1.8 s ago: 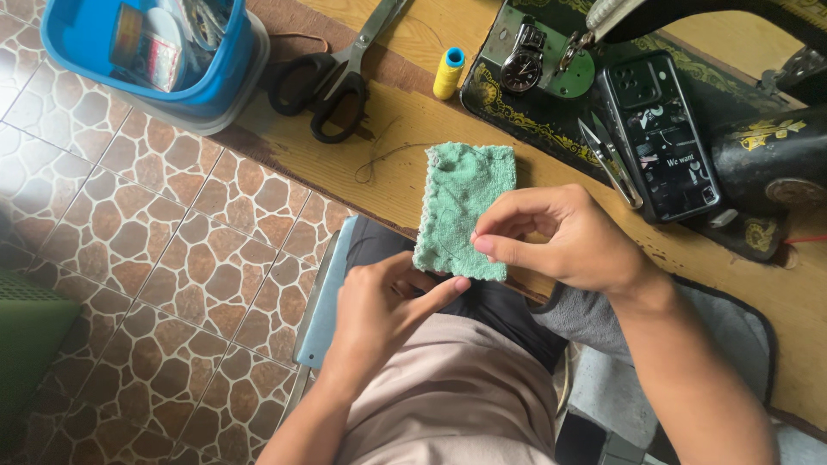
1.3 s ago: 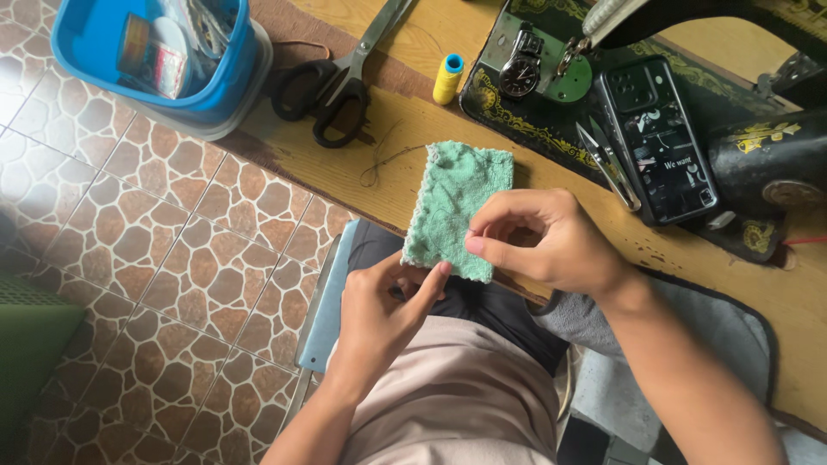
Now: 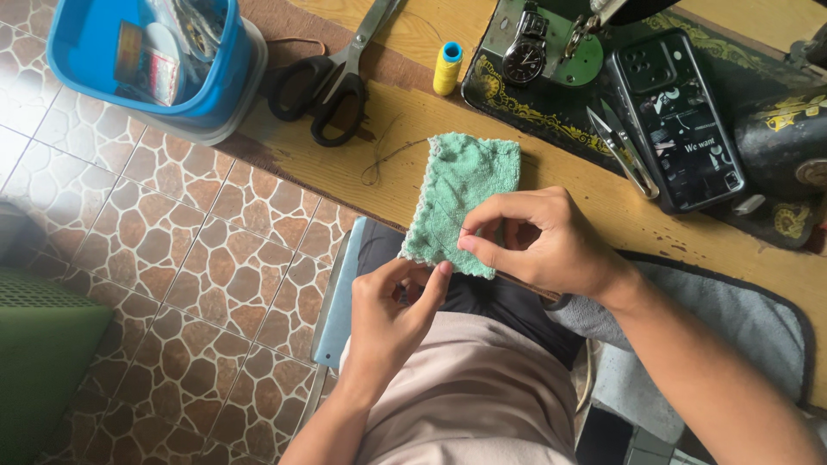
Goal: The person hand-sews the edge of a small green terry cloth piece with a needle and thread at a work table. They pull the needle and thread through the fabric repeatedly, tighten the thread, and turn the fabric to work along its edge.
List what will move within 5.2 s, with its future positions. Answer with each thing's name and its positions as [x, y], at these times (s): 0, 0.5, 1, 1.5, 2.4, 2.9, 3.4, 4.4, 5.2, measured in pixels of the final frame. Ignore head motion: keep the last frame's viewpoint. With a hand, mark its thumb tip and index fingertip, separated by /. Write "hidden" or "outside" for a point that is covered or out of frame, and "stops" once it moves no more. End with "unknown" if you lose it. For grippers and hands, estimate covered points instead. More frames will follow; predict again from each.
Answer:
left hand: [447, 269]/[436, 286] [446, 267]/[431, 278] [443, 267]/[428, 280] [442, 264]/[427, 276] stops
right hand: [466, 245]/[470, 237] [465, 246]/[469, 238] [465, 247]/[471, 240] [470, 243]/[486, 243] [468, 255]/[481, 256] [466, 253]/[481, 255] [462, 251]/[476, 252] [459, 254]/[464, 246] [463, 238]/[463, 235]

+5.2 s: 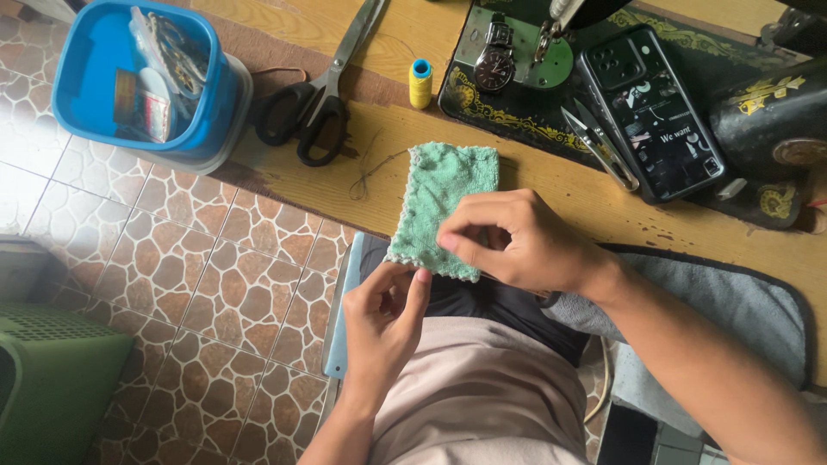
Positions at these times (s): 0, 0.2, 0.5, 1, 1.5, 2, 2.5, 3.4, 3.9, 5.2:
sewing needle with thread: hidden hidden hidden hidden [430, 280] [430, 289] [430, 299] [396, 280] [399, 291] [392, 305]
left hand: [426, 270]/[421, 277] [436, 276]/[419, 288] [443, 276]/[422, 283] [439, 279]/[424, 275] [426, 296]/[426, 286] [412, 306]/[408, 292] [413, 307]/[412, 299] [393, 291]/[389, 281] [396, 302]/[394, 293] [375, 313]/[370, 304]
right hand: [446, 243]/[447, 240] [453, 232]/[445, 226] [452, 234]/[446, 229] [451, 232]/[445, 229] [451, 232]/[444, 229] [450, 230]/[446, 228] [451, 231]/[446, 229] [451, 232]/[444, 231] [451, 233]/[444, 231] [458, 295]/[457, 282]

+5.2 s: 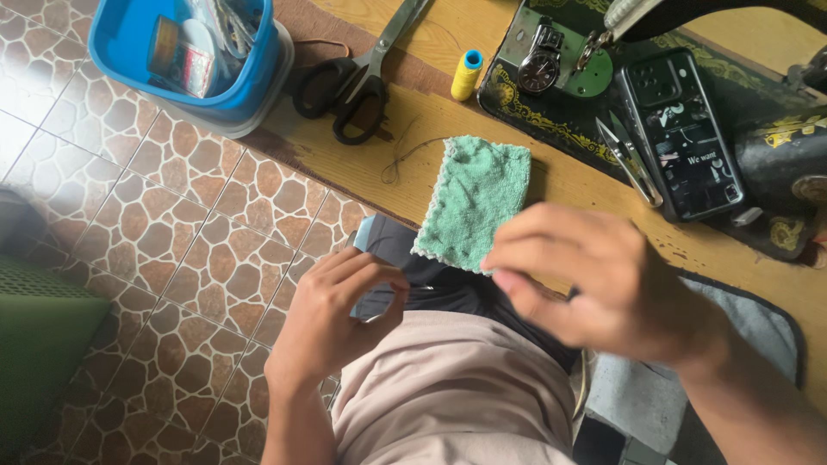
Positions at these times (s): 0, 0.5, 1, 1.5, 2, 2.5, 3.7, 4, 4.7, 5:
sewing needle with thread: [419, 288] [438, 308] [459, 307] [491, 310] [493, 316] [506, 319] [502, 296] [501, 290] [503, 284] [507, 272]
left hand: [399, 295]/[398, 285] [423, 322]/[425, 305] [437, 319]/[441, 300] [454, 270]/[456, 248] [460, 262]/[465, 237] [462, 246]/[464, 208] [457, 246]/[464, 218] [456, 246]/[460, 221] [450, 250]/[464, 220] [457, 254]/[461, 229]
right hand: [502, 279]/[504, 266] [457, 321]/[454, 302] [477, 316]/[482, 308] [508, 311]/[513, 305] [508, 319]/[512, 313] [521, 320]/[523, 318] [527, 317]/[519, 314] [513, 294]/[503, 284] [516, 291]/[508, 284] [525, 286]/[525, 279]

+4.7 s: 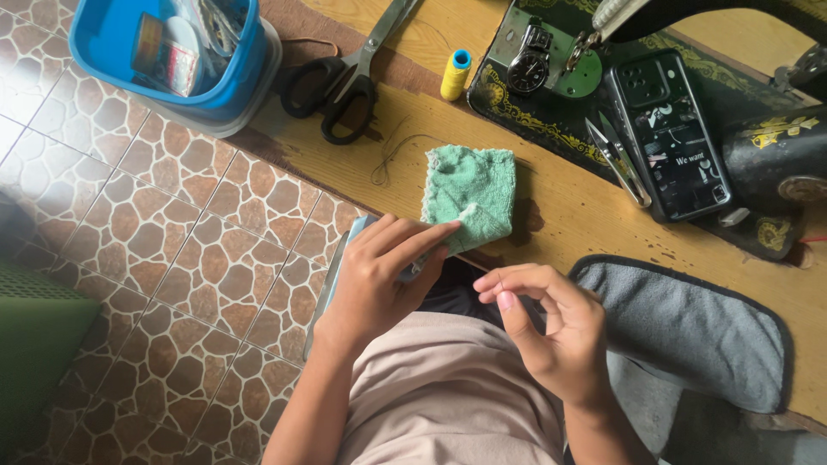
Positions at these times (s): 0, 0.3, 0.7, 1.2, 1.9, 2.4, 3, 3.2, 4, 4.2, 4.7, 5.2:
sewing needle with thread: [494, 287] [497, 275] [490, 272] [482, 266] stops
left hand: [440, 253]/[455, 223] [448, 257]/[451, 232] [452, 260]/[449, 240] [451, 255]/[445, 237] [451, 257]/[449, 231] [455, 264]/[456, 248] [445, 246]/[465, 224] [458, 250]/[469, 229] [465, 266]/[472, 239] [467, 268]/[470, 242] [466, 270]/[473, 243] [477, 272]/[476, 248]
right hand: [506, 294]/[499, 287] [515, 289]/[515, 283] [498, 284]/[505, 288] [488, 276]/[496, 283] [487, 275]/[495, 280] [485, 270]/[496, 279] [487, 272]/[500, 281] [489, 271]/[499, 281] [488, 272]/[498, 279] [490, 270]/[500, 277] [490, 266]/[497, 269] [492, 267]/[497, 268]

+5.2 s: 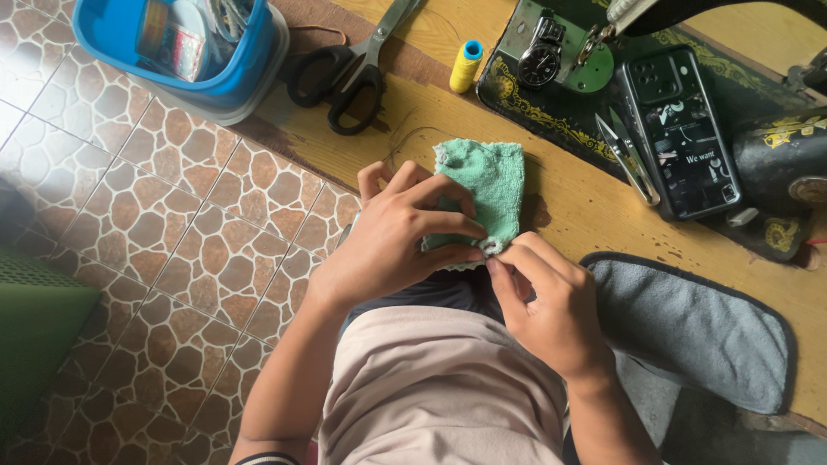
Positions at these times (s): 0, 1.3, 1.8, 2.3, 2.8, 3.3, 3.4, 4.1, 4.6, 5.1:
sewing needle with thread: [487, 256] [490, 257] [488, 257] [487, 256] [483, 257] [476, 246] [475, 244] [465, 228] [435, 197] [440, 196]
left hand: [478, 266]/[477, 241] [472, 258]/[465, 236] [462, 254]/[465, 239] [465, 259]/[467, 241] [474, 266]/[468, 245] [463, 260]/[464, 245] [463, 257]/[464, 243] [451, 218]/[450, 210] [423, 185]/[425, 182] [423, 184]/[424, 178]
right hand: [493, 261]/[499, 263] [508, 266]/[508, 256] [503, 264]/[509, 265] [497, 265]/[505, 270] [494, 265]/[502, 267] [530, 252]/[527, 236] [521, 256]/[508, 231] [507, 255]/[494, 234] [497, 266]/[491, 249] [511, 268]/[490, 258]

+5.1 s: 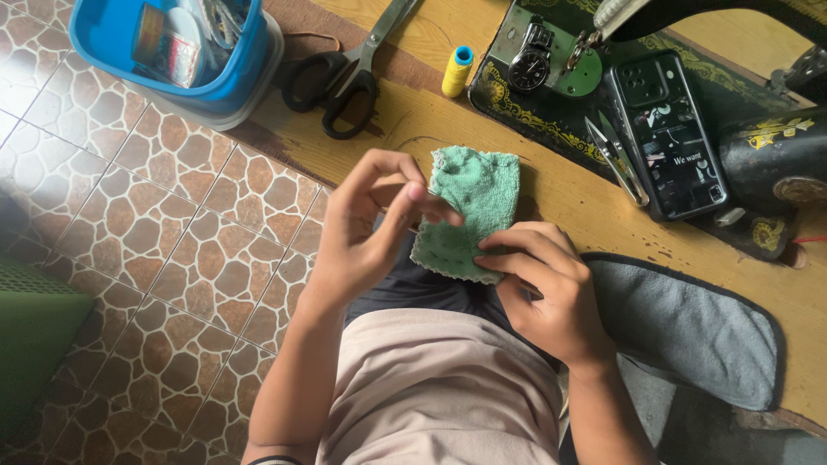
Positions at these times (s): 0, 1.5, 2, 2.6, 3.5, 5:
small green terry cloth: [468, 213] [468, 215] [468, 215] [468, 215] [464, 210] [473, 197]
sewing needle with thread: [437, 199] [504, 272] [536, 263] [566, 257] [528, 221] [551, 199]
left hand: [420, 187]/[421, 181] [496, 287]/[494, 267] [475, 275]/[464, 254] [477, 287]/[476, 306] [465, 272]/[459, 303] [472, 296]/[474, 305]
right hand: [507, 269]/[487, 259] [510, 292]/[513, 278] [533, 272]/[532, 259] [557, 260]/[551, 249] [524, 225]/[511, 214] [583, 187]/[520, 196]

